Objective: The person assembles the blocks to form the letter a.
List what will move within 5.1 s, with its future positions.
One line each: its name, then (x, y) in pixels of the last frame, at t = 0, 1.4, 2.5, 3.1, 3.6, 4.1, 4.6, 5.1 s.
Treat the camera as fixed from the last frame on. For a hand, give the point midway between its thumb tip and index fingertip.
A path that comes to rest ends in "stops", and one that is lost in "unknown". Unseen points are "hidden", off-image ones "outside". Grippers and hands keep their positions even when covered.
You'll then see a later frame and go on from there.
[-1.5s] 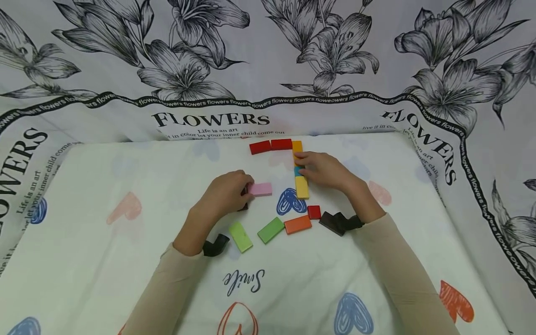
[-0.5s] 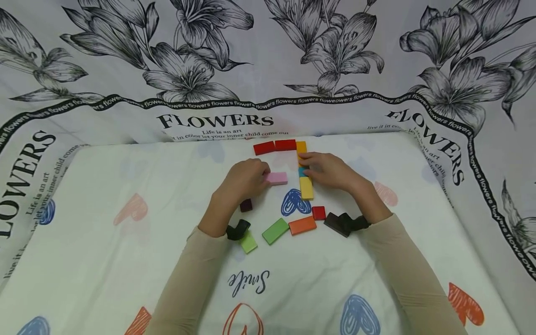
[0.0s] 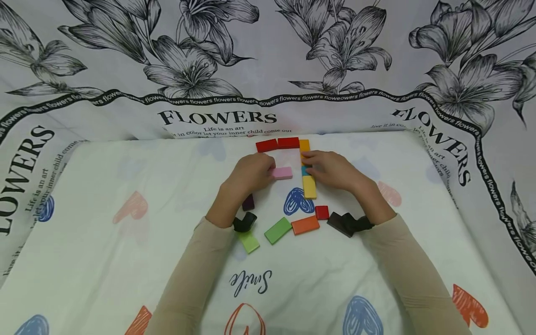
left hand: (267, 174) (268, 176) (274, 175) (276, 174) stops

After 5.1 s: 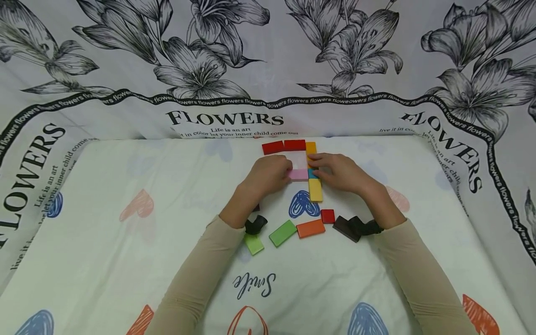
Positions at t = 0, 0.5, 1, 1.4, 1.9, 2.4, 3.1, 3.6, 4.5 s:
purple rectangular block: (256, 207) (256, 207) (256, 207) (256, 207) (256, 207) (256, 207) (255, 200) (253, 198) (249, 193)
left hand: (286, 176) (285, 175) (287, 175) (287, 174) (262, 179) (248, 196) (251, 199) (243, 206) (239, 201)

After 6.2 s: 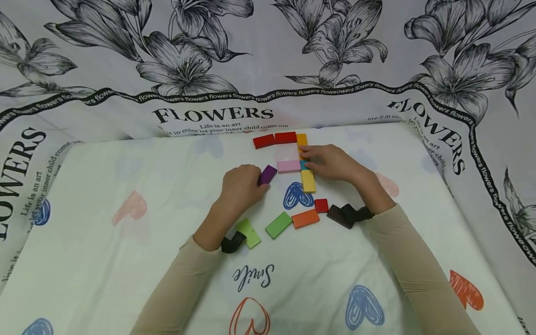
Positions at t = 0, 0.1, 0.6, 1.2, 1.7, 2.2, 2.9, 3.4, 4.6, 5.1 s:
light lime-green rectangular block: (249, 234) (249, 234) (249, 234) (249, 234) (249, 234) (249, 234) (249, 234) (247, 232) (250, 217) (257, 201)
left hand: (258, 185) (259, 185) (260, 185) (258, 183) (257, 182) (257, 184) (242, 205) (238, 233) (242, 220) (250, 203)

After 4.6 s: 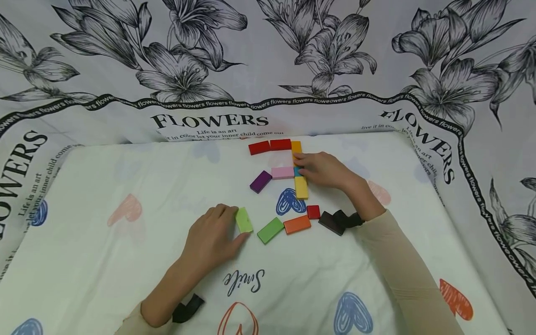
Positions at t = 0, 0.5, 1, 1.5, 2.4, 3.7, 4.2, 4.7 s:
light lime-green rectangular block: (244, 221) (251, 205) (256, 202) (259, 202) (261, 203) (265, 200) stops
green rectangular block: (271, 231) (271, 231) (271, 231) (271, 231) (271, 231) (274, 229) (279, 224) (281, 222)
left hand: (235, 223) (243, 207) (248, 205) (250, 205) (251, 203) (265, 234) (270, 227) (272, 224)

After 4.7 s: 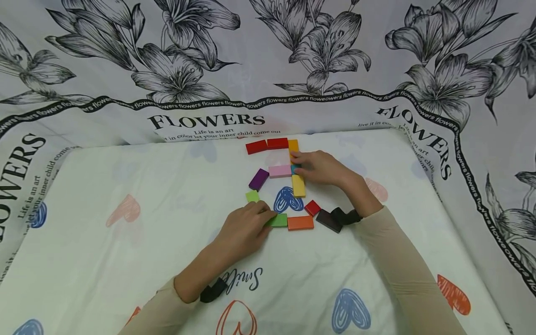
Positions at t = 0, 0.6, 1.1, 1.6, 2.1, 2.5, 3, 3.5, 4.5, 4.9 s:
light lime-green rectangular block: (253, 196) (253, 196) (253, 196) (253, 196) (253, 196) (253, 196) (260, 200) (260, 203) (257, 206) (257, 207)
left hand: (269, 223) (268, 221) (267, 220) (267, 220) (267, 216) (264, 205) (260, 201) (258, 212) stops

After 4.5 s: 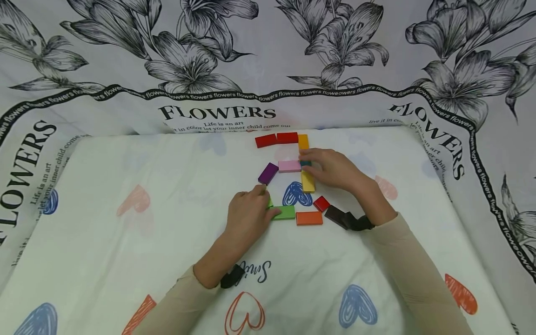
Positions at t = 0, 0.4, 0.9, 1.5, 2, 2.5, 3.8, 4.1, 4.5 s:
right hand: (295, 166) (302, 176) (309, 189) (312, 189) (315, 200) (315, 207) (313, 205) (313, 206) (318, 208)

